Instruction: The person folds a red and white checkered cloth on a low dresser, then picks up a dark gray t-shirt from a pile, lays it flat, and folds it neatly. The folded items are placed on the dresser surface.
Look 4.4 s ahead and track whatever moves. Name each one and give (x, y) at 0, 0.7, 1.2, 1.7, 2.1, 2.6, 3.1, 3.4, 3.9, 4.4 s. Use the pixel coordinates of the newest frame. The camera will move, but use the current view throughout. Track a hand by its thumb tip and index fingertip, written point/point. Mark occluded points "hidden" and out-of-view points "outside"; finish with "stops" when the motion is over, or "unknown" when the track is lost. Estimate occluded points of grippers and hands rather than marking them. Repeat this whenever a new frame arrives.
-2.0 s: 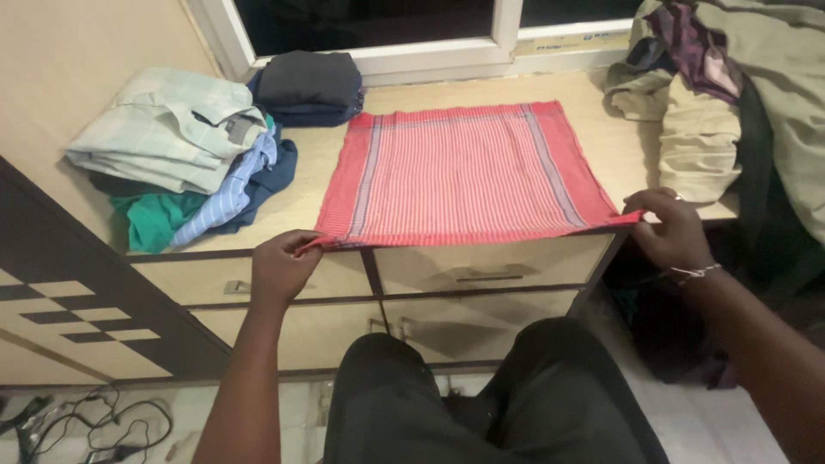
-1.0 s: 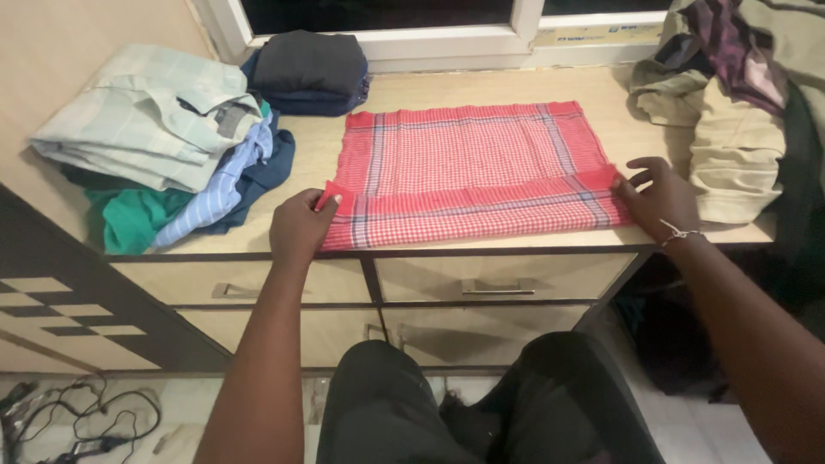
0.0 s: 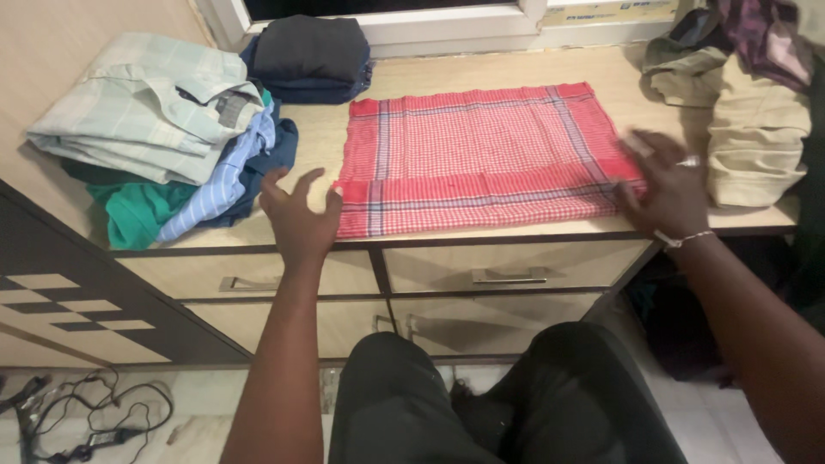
red and white checkered cloth: (480, 161) (478, 163) (486, 181) (491, 189) (486, 188) (484, 180) (474, 180) stops
left hand: (336, 191)/(321, 171) (352, 272)/(345, 220) (328, 259)/(329, 246) (311, 203)/(316, 217) (324, 186)/(321, 198) (323, 193)/(301, 178) (375, 258)/(364, 198) (336, 255)/(337, 228) (307, 220)/(312, 210) (310, 182)/(311, 190)
right hand: (619, 187)/(623, 144) (607, 228)/(614, 173) (650, 251)/(639, 223) (669, 190)/(670, 183) (650, 156)/(658, 149) (634, 150)/(646, 138) (588, 219)/(578, 174) (613, 226)/(611, 180) (660, 210)/(655, 198) (638, 135)/(648, 112)

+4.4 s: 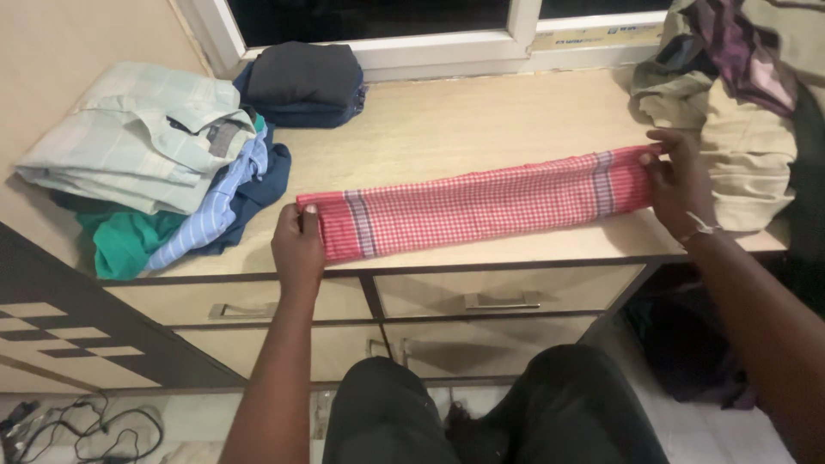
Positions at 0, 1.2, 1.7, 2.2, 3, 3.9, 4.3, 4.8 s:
red and white checkered cloth: (477, 206) (464, 204) (475, 202) (475, 202) (472, 205) (488, 197) (499, 196) (496, 194)
left hand: (312, 206)/(314, 214) (321, 199)/(297, 177) (451, 227)/(431, 190) (394, 212)/(366, 184) (338, 276)/(350, 237) (422, 179)/(431, 167) (469, 190)/(475, 179) (484, 216)/(452, 180)
right hand: (643, 158)/(652, 135) (594, 151)/(602, 134) (449, 217)/(450, 180) (491, 205)/(497, 174) (496, 201)/(497, 168) (502, 182)/(501, 173) stops

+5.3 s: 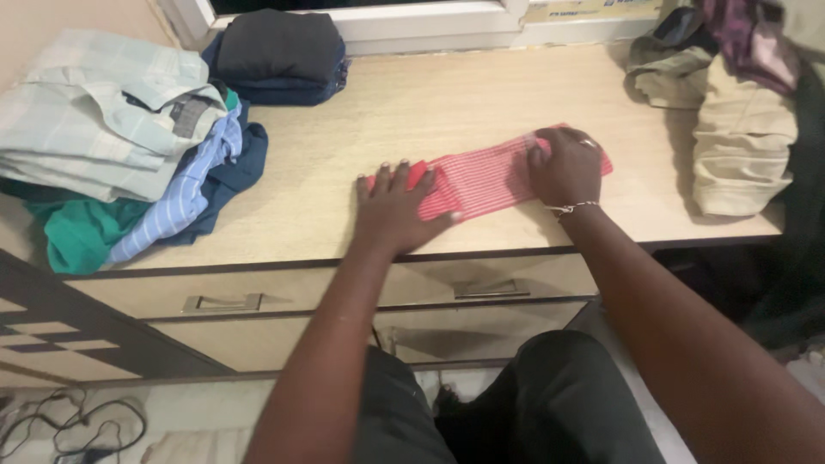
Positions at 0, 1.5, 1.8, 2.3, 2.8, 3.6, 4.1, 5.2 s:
red and white checkered cloth: (487, 179) (436, 191) (421, 190) (417, 190) (419, 189) (425, 182) (409, 181) (376, 174)
left hand: (459, 219)/(430, 168) (423, 221)/(397, 173) (421, 221)/(398, 173) (427, 224)/(398, 172) (417, 216)/(396, 161) (411, 218)/(393, 200) (407, 223)/(390, 204) (360, 172)/(352, 177)
right hand: (534, 149)/(539, 137) (476, 172)/(475, 138) (448, 210)/(438, 171) (429, 215)/(434, 170) (476, 165)/(499, 157) (479, 169)/(494, 131) (423, 157)/(419, 133) (370, 230)/(355, 204)

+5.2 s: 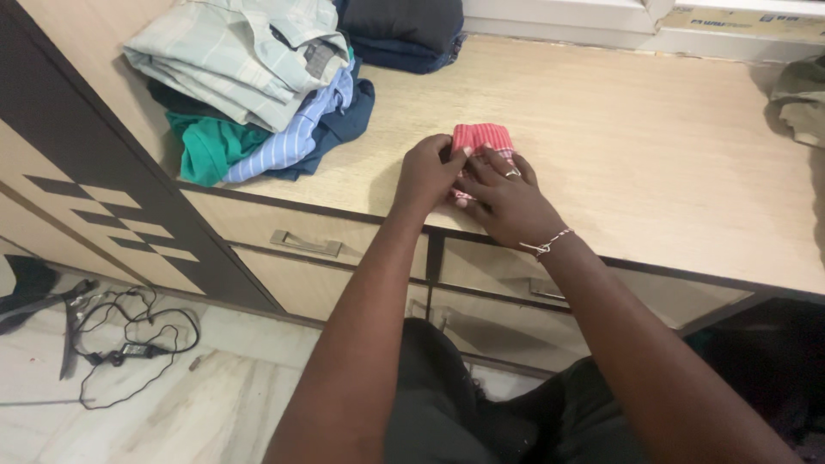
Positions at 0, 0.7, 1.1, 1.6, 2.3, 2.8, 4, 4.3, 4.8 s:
red and white checkered cloth: (480, 155) (473, 160) (471, 159) (467, 157) (471, 158) (470, 164) (382, 143) (369, 151) (379, 157)
left hand: (466, 149)/(455, 153) (447, 147)/(440, 154) (445, 148)/(439, 147) (435, 144)/(431, 126) (451, 153)/(442, 150) (440, 145)/(435, 143) (418, 147)/(410, 123) (454, 170)/(413, 132) (504, 164)/(493, 134)
right hand: (466, 207)/(456, 179) (464, 216)/(452, 184) (468, 215)/(458, 191) (457, 213)/(455, 174) (461, 207)/(457, 177) (458, 234)/(449, 195) (514, 164)/(511, 165) stops

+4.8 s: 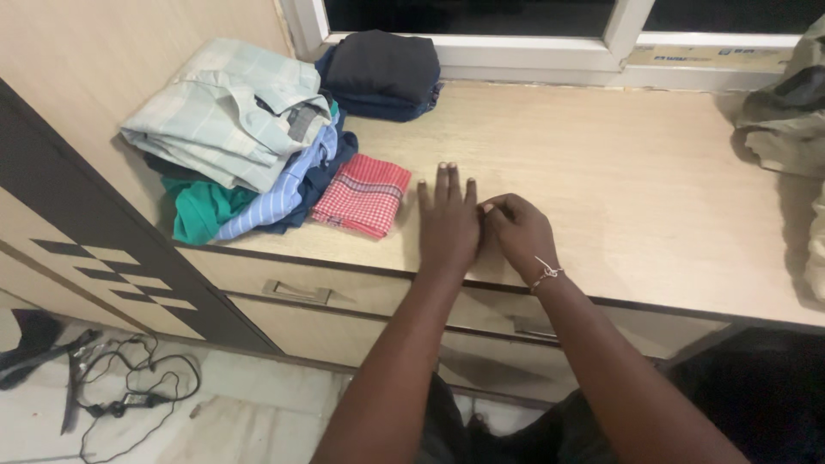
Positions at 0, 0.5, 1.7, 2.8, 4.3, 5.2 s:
left hand: (480, 205)/(468, 177) (536, 220)/(525, 188) outside outside outside outside
right hand: (490, 207)/(486, 209) (545, 228)/(541, 216) outside outside outside outside

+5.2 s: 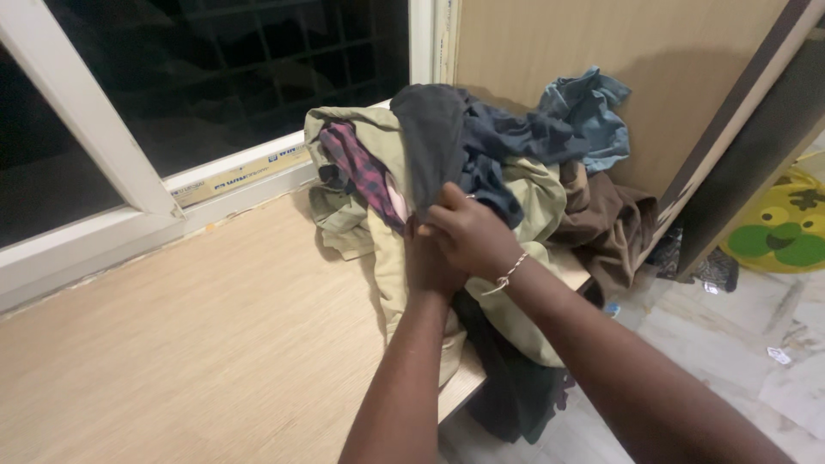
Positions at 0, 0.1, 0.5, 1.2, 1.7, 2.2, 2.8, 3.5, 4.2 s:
dark gray t-shirt: (432, 139) (432, 137) (419, 144) (424, 143) (392, 158) (376, 181) (370, 210) (364, 210) (373, 215)
navy blue garment: (505, 146) (507, 144) (474, 179) (495, 148) (464, 162) (460, 165) (466, 165) (461, 166) (470, 170)
left hand: (476, 241)/(460, 220) (471, 230)/(461, 217) (469, 229)/(455, 197) (437, 209)/(406, 190) (331, 240)/(349, 243) (277, 298)/(297, 278) (265, 308)/(286, 310) (329, 287)/(313, 297) (348, 270)/(343, 264)
right hand: (424, 234)/(429, 223) (416, 243)/(420, 233) (452, 152)/(464, 116) (447, 207)/(444, 174) (434, 205)/(433, 192) (439, 201)/(440, 187) (441, 204)/(447, 199) (429, 218)/(421, 207) (406, 222)/(420, 199)

